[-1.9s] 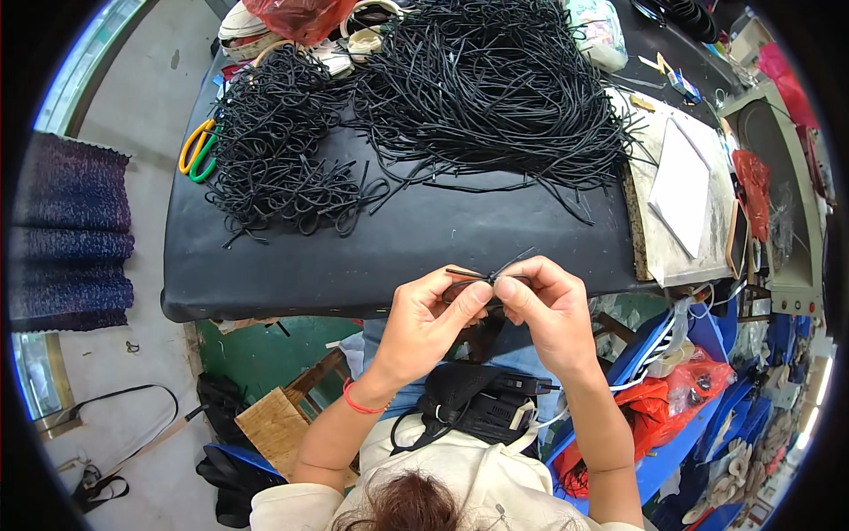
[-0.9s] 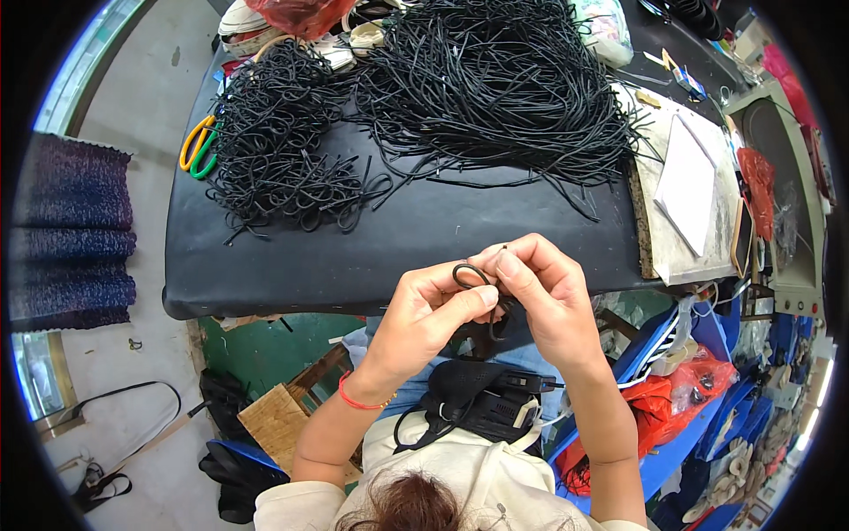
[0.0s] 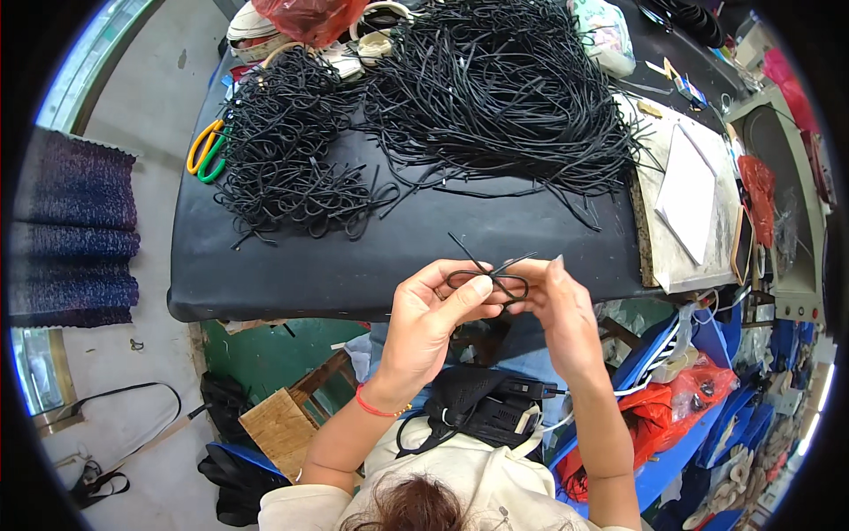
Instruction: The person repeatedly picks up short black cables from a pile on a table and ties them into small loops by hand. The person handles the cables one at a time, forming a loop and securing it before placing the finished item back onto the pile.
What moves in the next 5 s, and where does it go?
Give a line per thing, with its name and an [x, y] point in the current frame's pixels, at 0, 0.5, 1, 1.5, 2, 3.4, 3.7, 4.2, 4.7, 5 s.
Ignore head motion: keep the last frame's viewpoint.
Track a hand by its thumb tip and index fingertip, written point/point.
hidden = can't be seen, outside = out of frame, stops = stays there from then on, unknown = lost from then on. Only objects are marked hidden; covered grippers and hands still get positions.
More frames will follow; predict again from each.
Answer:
short black cable: [491, 276] [513, 306] [493, 278] [495, 287] [496, 286] hidden hidden hidden hidden hidden
short black cable: hidden hidden hidden hidden hidden [468, 269] [471, 238] [448, 253] [470, 262] [467, 265]
left hand: [483, 280]/[492, 268] [505, 320]/[507, 314] [483, 289]/[490, 287] [485, 292]/[491, 291] [481, 292]/[492, 295] [450, 280]/[458, 265] [449, 282]/[461, 272] [439, 255]/[455, 248] [460, 274]/[475, 273] [458, 275]/[473, 275]
right hand: [545, 256]/[508, 264] [521, 280]/[523, 300] [539, 262]/[519, 263] [510, 294]/[505, 286] [521, 283]/[508, 287] [483, 274]/[482, 267] [513, 248]/[517, 233] [480, 276]/[478, 253] [497, 284]/[493, 268] [514, 278]/[509, 263]

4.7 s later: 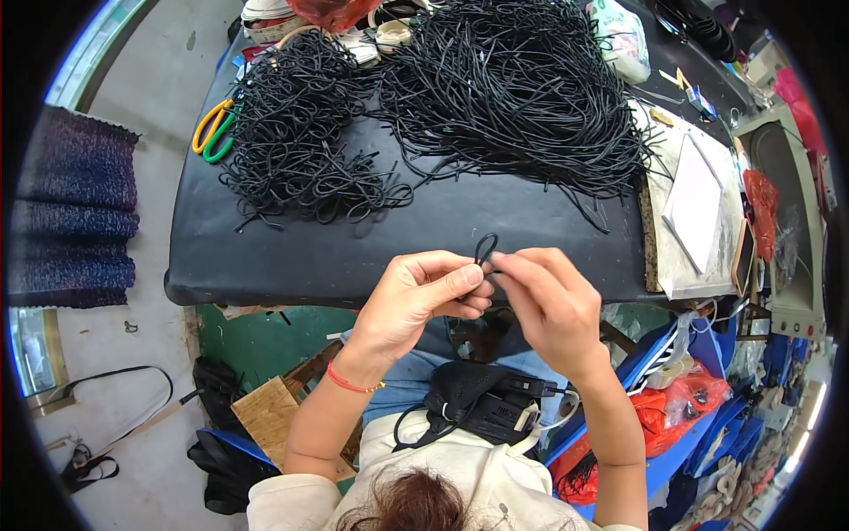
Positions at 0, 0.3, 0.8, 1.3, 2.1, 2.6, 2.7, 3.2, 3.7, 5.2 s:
short black cable: [482, 258] [478, 260] [492, 267] [487, 274] [506, 302] [501, 298] [501, 298] [506, 299] [492, 284] [497, 285]
left hand: [472, 269]/[485, 270] [469, 270]/[484, 271] [483, 280]/[494, 257] [475, 282]/[477, 260] [500, 316]/[498, 292] [488, 311]/[496, 305] [487, 314]/[497, 307] [497, 314]/[498, 302] [482, 291]/[487, 299] [487, 286]/[504, 285]
right hand: [508, 282]/[506, 265] [525, 276]/[521, 261] [511, 290]/[505, 278] [490, 301]/[490, 296] [516, 258]/[512, 276] [510, 270]/[512, 290] [508, 272]/[511, 290] [511, 256]/[510, 281] [507, 300]/[496, 288] [534, 246]/[510, 265]

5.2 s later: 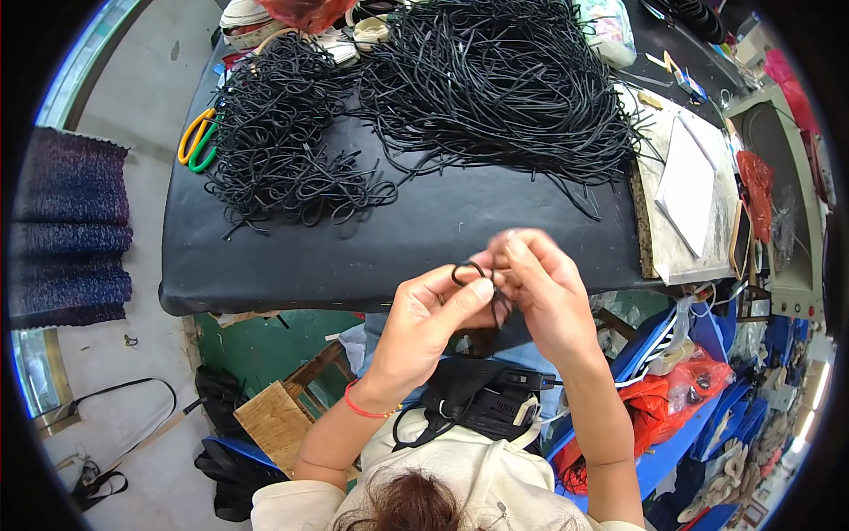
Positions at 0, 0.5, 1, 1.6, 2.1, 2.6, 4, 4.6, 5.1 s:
short black cable: [490, 279] [513, 290] [507, 286] [490, 275] hidden hidden hidden hidden hidden
short black cable: hidden hidden hidden hidden hidden [508, 227] [465, 239] [472, 250] [490, 275]
left hand: [479, 281]/[496, 279] [505, 300]/[513, 284] [496, 294]/[503, 278] [460, 252]/[485, 262] [327, 174]/[305, 158] [475, 238]/[490, 219] [457, 247]/[468, 235] [456, 251]/[467, 249] [461, 275]/[468, 272]
right hand: [525, 237]/[502, 258] [523, 272]/[519, 270] [543, 254]/[526, 260] [529, 254]/[502, 268] [517, 152]/[521, 141] [525, 238]/[533, 221] [489, 268]/[485, 242] [508, 273]/[502, 249] [531, 288]/[516, 266]

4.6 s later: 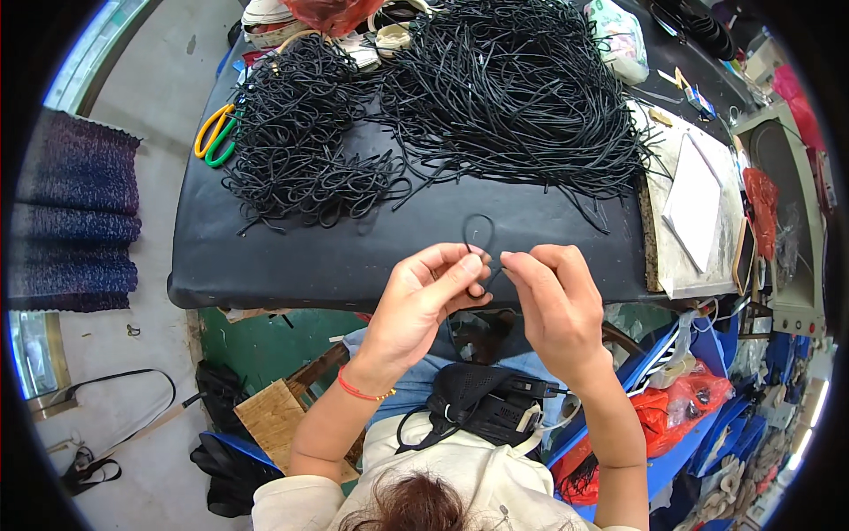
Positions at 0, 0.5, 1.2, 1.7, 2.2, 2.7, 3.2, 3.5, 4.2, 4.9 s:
short black cable: [484, 258] [500, 283] [493, 279] [493, 280] [492, 272] [506, 300] [514, 302] [515, 305] [510, 310] [519, 306]
left hand: [469, 259]/[479, 257] [472, 282]/[479, 279] [483, 286]/[494, 266] [486, 290]/[485, 269] [487, 289]/[479, 257] [493, 314]/[488, 272] [507, 314]/[501, 302] [492, 315]/[493, 308] [506, 325]/[502, 318] [513, 320]/[513, 306]
right hand: [518, 282]/[514, 258] [540, 296]/[527, 275] [507, 322]/[495, 299] [501, 294]/[509, 297] [495, 288]/[513, 285] [517, 270]/[514, 274] [535, 260]/[525, 268] [522, 272]/[525, 295] [518, 277]/[525, 303] [522, 279]/[527, 283]

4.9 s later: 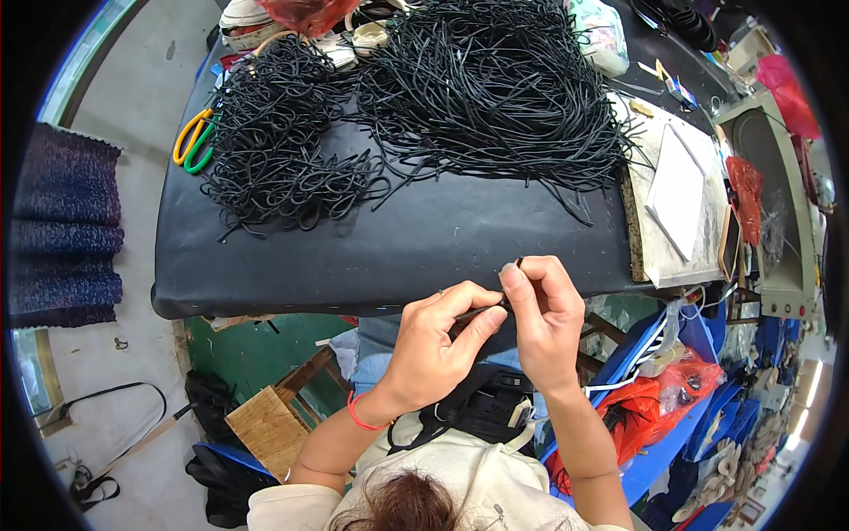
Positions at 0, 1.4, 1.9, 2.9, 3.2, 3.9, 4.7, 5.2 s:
short black cable: [504, 301] [494, 278] [488, 275] hidden hidden hidden hidden hidden
short black cable: hidden hidden hidden hidden [508, 236] [438, 236] [501, 280] [479, 268]
left hand: [499, 316]/[498, 301] [422, 245]/[477, 269] [477, 279]/[483, 265] [414, 212]/[413, 173] [459, 264]/[468, 248] [437, 234]/[452, 228] [485, 309]/[496, 290] [467, 276]/[475, 257]
right hand: [506, 274]/[512, 278] [556, 248]/[501, 270] [521, 267]/[493, 281] [511, 202]/[511, 191] [542, 231]/[552, 219] [499, 262]/[494, 240] [520, 260]/[522, 246] [493, 300]/[477, 287]

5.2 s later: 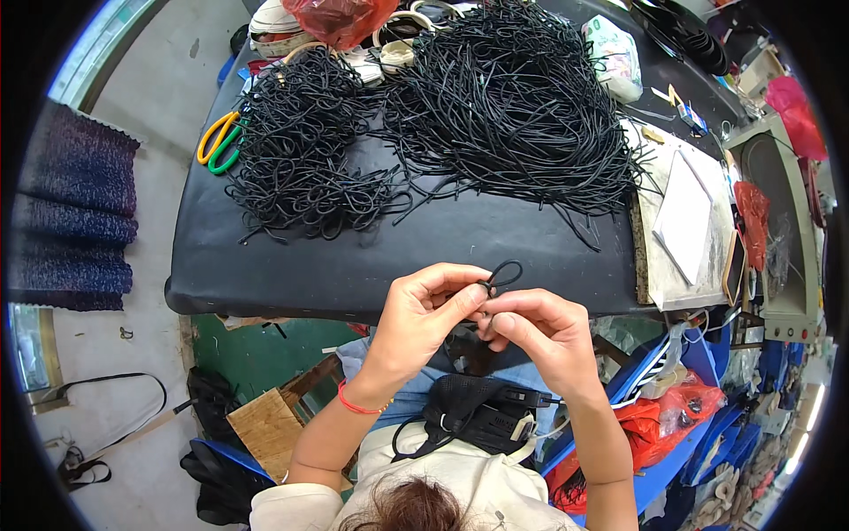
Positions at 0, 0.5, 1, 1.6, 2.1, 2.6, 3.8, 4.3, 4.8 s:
short black cable: [491, 285] [489, 280] [498, 309] [495, 322] [511, 295] [501, 291] [511, 311] [505, 288] [502, 287]
left hand: [480, 292]/[488, 275] [482, 293]/[474, 269] [498, 327]/[494, 286] [491, 336]/[486, 334] [500, 311]/[497, 303] [494, 297]/[497, 305] [503, 310]/[518, 312] [489, 288]/[499, 281] [481, 282]/[493, 276]
right hand: [503, 315]/[489, 303] [492, 294]/[505, 289] [508, 279]/[505, 284] [499, 306]/[509, 324] [517, 267]/[523, 290] [511, 303]/[504, 294] [533, 267]/[510, 288] [535, 279]/[513, 280] [550, 262]/[507, 276]

